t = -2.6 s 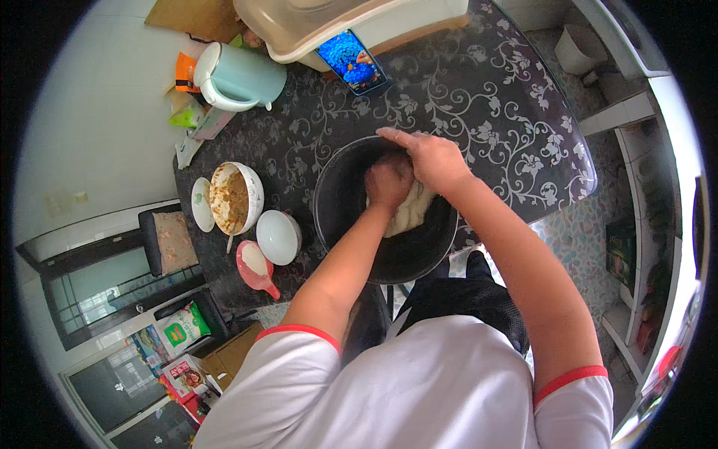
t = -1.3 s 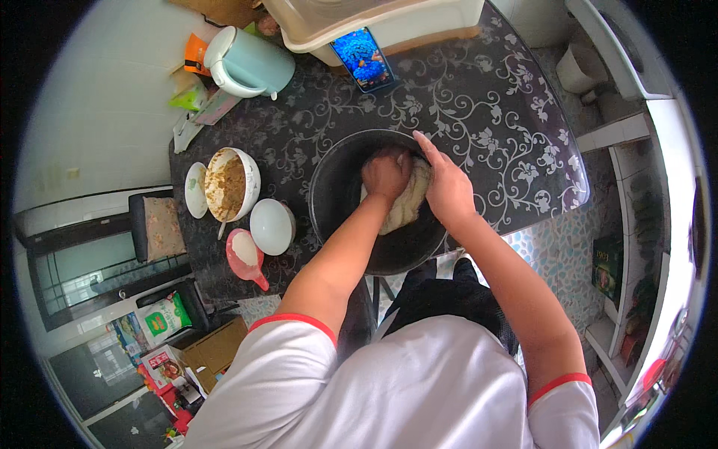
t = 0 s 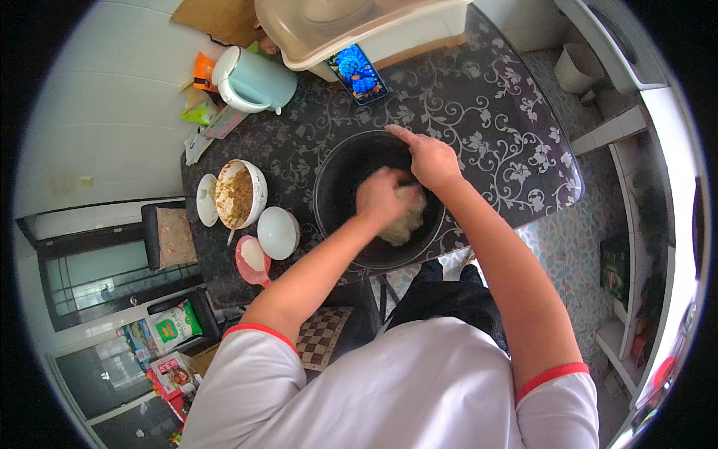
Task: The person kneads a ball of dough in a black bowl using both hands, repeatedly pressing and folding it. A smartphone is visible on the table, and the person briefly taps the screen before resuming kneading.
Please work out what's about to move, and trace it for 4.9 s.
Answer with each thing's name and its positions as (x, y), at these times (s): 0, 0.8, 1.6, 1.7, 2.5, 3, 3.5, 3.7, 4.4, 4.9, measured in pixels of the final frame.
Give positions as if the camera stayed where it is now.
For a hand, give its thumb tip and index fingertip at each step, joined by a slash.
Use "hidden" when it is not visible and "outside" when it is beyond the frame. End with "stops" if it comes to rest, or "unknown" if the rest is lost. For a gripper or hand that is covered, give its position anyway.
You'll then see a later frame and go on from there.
ball of pale dough: (402, 216) (396, 211) (392, 218) (393, 216) (411, 214) (400, 200) (405, 207) (390, 204) (401, 195) (408, 216)
left hand: (415, 189)/(409, 178) (414, 174)/(408, 167) (417, 189)/(407, 176) (413, 183)/(404, 175) (415, 208)/(406, 182) (411, 167)/(397, 157) (425, 206)/(414, 184) (429, 202)/(424, 176) (419, 164)/(412, 157) (416, 179)/(412, 172)
right hand: (418, 153)/(391, 129) (412, 155)/(385, 128) (407, 162)/(380, 127) (409, 162)/(385, 123) (410, 150)/(375, 127) (418, 158)/(389, 121) (418, 147)/(383, 118) (419, 151)/(382, 120) (418, 147)/(383, 116) (400, 122)/(393, 113)

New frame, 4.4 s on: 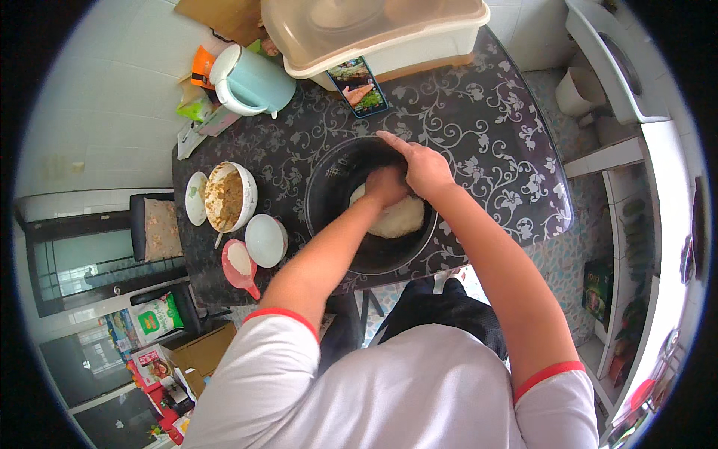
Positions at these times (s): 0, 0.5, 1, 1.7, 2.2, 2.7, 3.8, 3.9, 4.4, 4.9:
ball of pale dough: (393, 211) (397, 233) (396, 232) (398, 226) (395, 214) (388, 221) (382, 223) (383, 220) (389, 204) (381, 226)
large black bowl: (371, 205) (376, 230) (376, 230) (376, 230) (375, 213) (372, 207) (368, 206) (369, 207) (371, 200) (369, 207)
left hand: (413, 182)/(407, 174) (409, 198)/(406, 190) (406, 192)/(404, 187) (405, 182)/(403, 179) (404, 177)/(402, 178) (415, 206)/(406, 189) (422, 221)/(416, 201) (421, 215)/(416, 197) (408, 168)/(406, 166) (423, 218)/(419, 205)
right hand: (415, 168)/(382, 133) (399, 140)/(393, 129) (403, 108)/(372, 84) (413, 170)/(416, 151) (417, 168)/(399, 142) (413, 165)/(398, 139) (411, 162)/(396, 137) (411, 163)/(396, 138) (418, 163)/(402, 136) (413, 167)/(396, 140)

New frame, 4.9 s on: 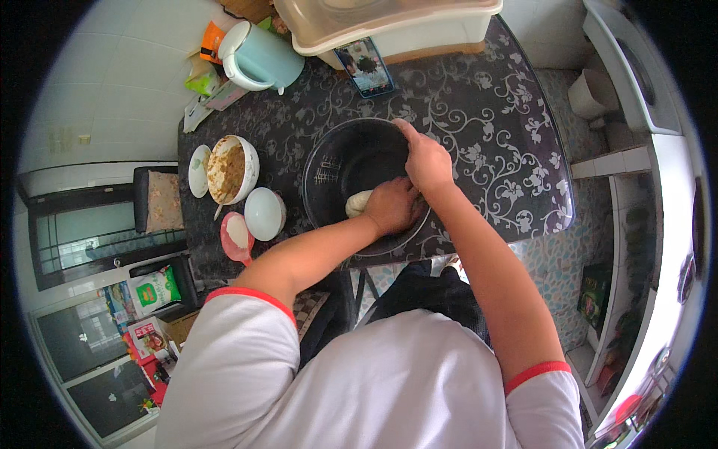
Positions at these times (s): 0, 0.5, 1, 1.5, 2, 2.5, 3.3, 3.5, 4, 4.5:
ball of pale dough: (379, 207) (389, 191) (391, 200) (392, 197) (387, 188) (380, 192) (376, 198) (382, 197) (394, 181) (402, 187)
left hand: (421, 201)/(419, 188) (408, 156)/(404, 154) (391, 160)/(383, 170) (386, 148)/(384, 150) (394, 147)/(393, 150) (414, 167)/(409, 164) (417, 187)/(411, 178) (415, 185)/(409, 179) (405, 140)/(403, 140) (422, 153)/(403, 141)
right hand: (414, 149)/(398, 121) (420, 156)/(408, 124) (418, 149)/(411, 122) (419, 158)/(409, 129) (415, 148)/(407, 121) (416, 151)/(407, 123) (413, 142)/(401, 118) (412, 145)/(400, 120) (410, 132)/(395, 107) (435, 164)/(425, 127)

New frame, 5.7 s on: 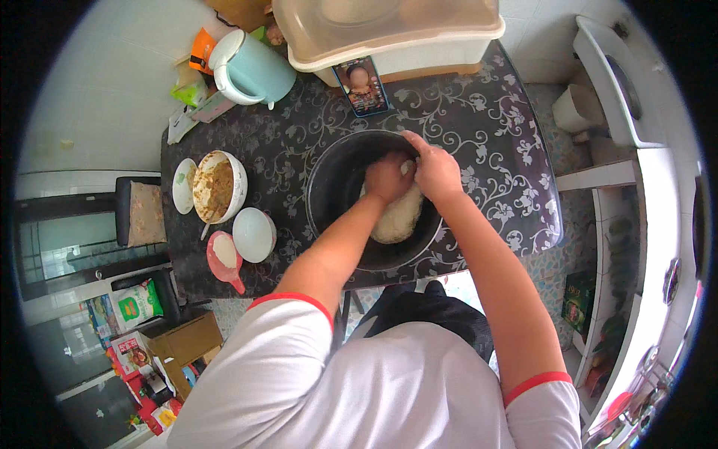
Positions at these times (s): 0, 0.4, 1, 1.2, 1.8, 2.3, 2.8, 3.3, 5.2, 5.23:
large black bowl: (375, 200) (372, 198) (375, 194) (372, 195) (376, 205) (373, 194) (373, 202) (374, 192) (394, 215) (394, 214)
left hand: (414, 169)/(408, 157) (414, 208)/(408, 187) (416, 171)/(408, 162) (413, 174)/(405, 164) (419, 199)/(409, 182) (408, 160)/(401, 157) (426, 205)/(421, 188) (419, 167)/(413, 163) (437, 202)/(430, 191) (437, 200)/(430, 189)
right hand: (420, 162)/(405, 133) (417, 156)/(401, 130) (420, 156)/(403, 128) (416, 152)/(396, 128) (415, 158)/(392, 134) (412, 150)/(392, 124) (407, 150)/(383, 130) (434, 171)/(420, 125) (443, 185)/(425, 147) (444, 185)/(425, 147)

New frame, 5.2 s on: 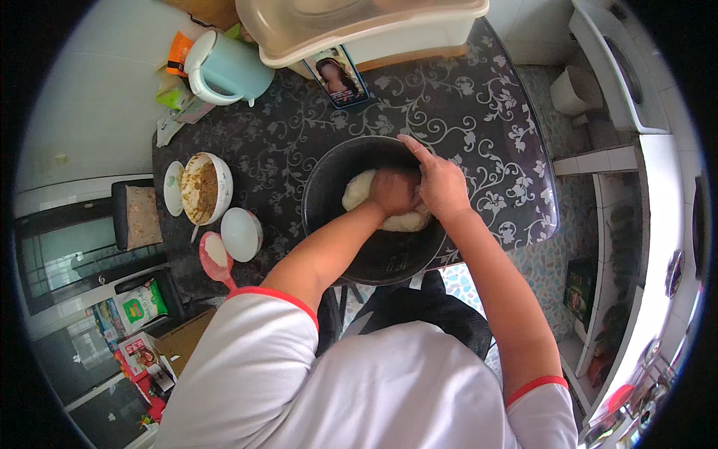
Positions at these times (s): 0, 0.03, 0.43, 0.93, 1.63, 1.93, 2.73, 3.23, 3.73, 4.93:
ball of pale dough: (387, 203) (387, 203) (387, 193) (385, 209) (386, 195) (369, 207) (382, 203) (391, 225) (391, 206) (380, 183)
large black bowl: (375, 210) (375, 209) (372, 197) (370, 208) (367, 195) (355, 204) (368, 197) (373, 211) (370, 200) (358, 176)
left hand: (423, 193)/(416, 181) (423, 191)/(417, 179) (420, 177)/(412, 163) (409, 198)/(404, 190) (416, 174)/(409, 172) (411, 222)/(405, 208) (379, 157)/(363, 147) (414, 192)/(401, 187) (408, 164)/(403, 160) (405, 150)/(398, 143)
right hand: (427, 176)/(404, 136) (427, 176)/(405, 136) (424, 159)/(403, 125) (419, 170)/(397, 134) (421, 159)/(405, 126) (417, 178)/(405, 143) (423, 218)/(436, 183) (422, 172)/(413, 140) (422, 169)/(416, 142) (417, 146)/(411, 118)

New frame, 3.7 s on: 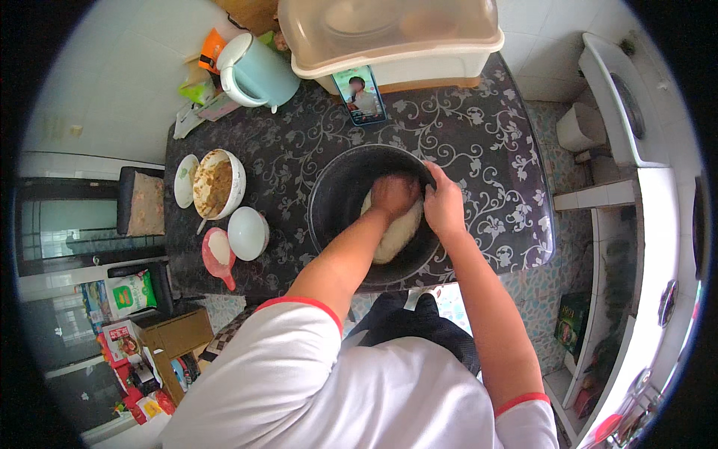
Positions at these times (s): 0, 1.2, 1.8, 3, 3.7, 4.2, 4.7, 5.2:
ball of pale dough: (394, 223) (386, 201) (383, 222) (382, 215) (388, 208) (383, 211) (384, 204) (372, 213)
large black bowl: (376, 214) (367, 190) (367, 205) (365, 203) (366, 194) (365, 201) stops
left hand: (414, 185)/(409, 181) (412, 171)/(406, 164) (413, 218)/(408, 198) (414, 207)/(406, 193) (409, 187)/(398, 181) (416, 209)/(411, 199) (410, 187)/(404, 182) (410, 235)/(415, 217)
right hand: (428, 189)/(424, 163) (424, 168)/(421, 141) (420, 171)/(412, 148) (417, 171)/(411, 148) (418, 166)/(413, 140) (419, 173)/(414, 148) (415, 166)/(406, 140) (414, 172)/(405, 148)

